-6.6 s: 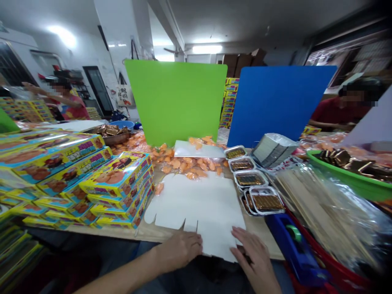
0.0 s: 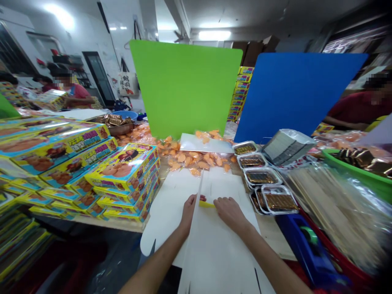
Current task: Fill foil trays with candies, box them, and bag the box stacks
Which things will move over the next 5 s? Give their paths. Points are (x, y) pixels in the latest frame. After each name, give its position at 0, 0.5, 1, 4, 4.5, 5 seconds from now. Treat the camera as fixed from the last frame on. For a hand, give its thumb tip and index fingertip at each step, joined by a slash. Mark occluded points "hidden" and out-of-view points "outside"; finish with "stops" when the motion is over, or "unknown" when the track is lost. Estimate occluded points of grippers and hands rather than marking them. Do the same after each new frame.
yellow printed folding carton with white inside: (216, 241) (221, 242) (215, 210) (231, 282) (225, 276) (222, 269)
right hand: (221, 207)/(217, 208) (209, 204)/(206, 205) (243, 188)/(237, 182) unknown

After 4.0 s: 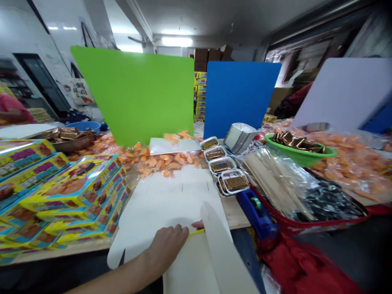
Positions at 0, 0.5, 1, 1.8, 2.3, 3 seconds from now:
yellow printed folding carton with white inside: (199, 261) (190, 258) (188, 253) (179, 196) (180, 198) (182, 197)
packet of wooden skewers: hidden hidden hidden (266, 173) (268, 166) (182, 204)
left hand: (174, 237)/(182, 236) (185, 232)/(190, 234) (187, 226)/(186, 231) (159, 207)/(156, 199) (157, 209)/(158, 200) (156, 209)/(155, 199)

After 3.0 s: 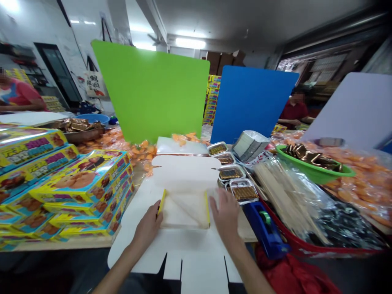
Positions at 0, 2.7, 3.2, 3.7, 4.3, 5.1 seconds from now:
yellow printed folding carton with white inside: (186, 201) (198, 196) stops
foil tray with brown packets: (244, 192) hidden hidden (202, 214) (207, 213) (207, 213)
clear bag of orange candies: hidden hidden (150, 156) (148, 169) (187, 219) (193, 202)
clear bag of orange candies: hidden hidden (139, 156) (123, 173) (154, 208) (141, 163)
left hand: (160, 211)/(159, 200) (157, 157)/(154, 155) (146, 155)/(141, 153) (137, 172)/(127, 160) (159, 205)/(164, 198) (148, 165)/(138, 161)

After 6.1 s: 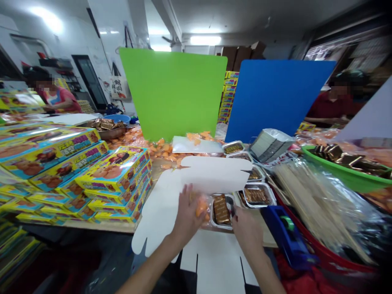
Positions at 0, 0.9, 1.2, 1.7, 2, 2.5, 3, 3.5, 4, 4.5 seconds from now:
yellow printed folding carton with white inside: (214, 196) (214, 198) (214, 199) (216, 214) (213, 221) (213, 216) (212, 214) (210, 216) stops
left hand: (203, 210)/(199, 193) (187, 175)/(183, 167) (192, 178)/(192, 171) (196, 215)/(199, 198) (191, 236)/(200, 215) (189, 213)/(193, 210) (193, 201)/(193, 204) (184, 198)/(182, 190) (182, 194)/(175, 210) (184, 205)/(186, 195)
right hand: (238, 216)/(234, 206) (247, 184)/(252, 175) (241, 183)/(239, 178) (241, 217)/(237, 205) (238, 237)/(235, 219) (236, 215)/(234, 211) (246, 196)/(234, 191) (238, 223)/(236, 204) (234, 220)/(235, 204) (234, 215)/(237, 209)

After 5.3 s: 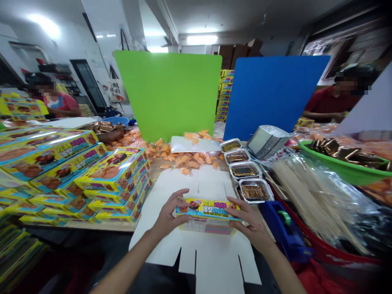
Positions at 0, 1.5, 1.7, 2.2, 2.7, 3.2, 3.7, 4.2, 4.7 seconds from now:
yellow printed folding carton with white inside: (207, 215) (210, 211) (211, 208) stops
left hand: (189, 217)/(188, 207) (201, 211)/(218, 212) (205, 209)/(219, 209) stops
right hand: (232, 221)/(226, 209) (298, 228)/(293, 222) (307, 240)/(305, 243) (315, 241)/(313, 246) (311, 256)/(308, 258) (313, 257)/(310, 259) (310, 254)/(308, 259) (306, 247)/(304, 256) (308, 251)/(311, 262)

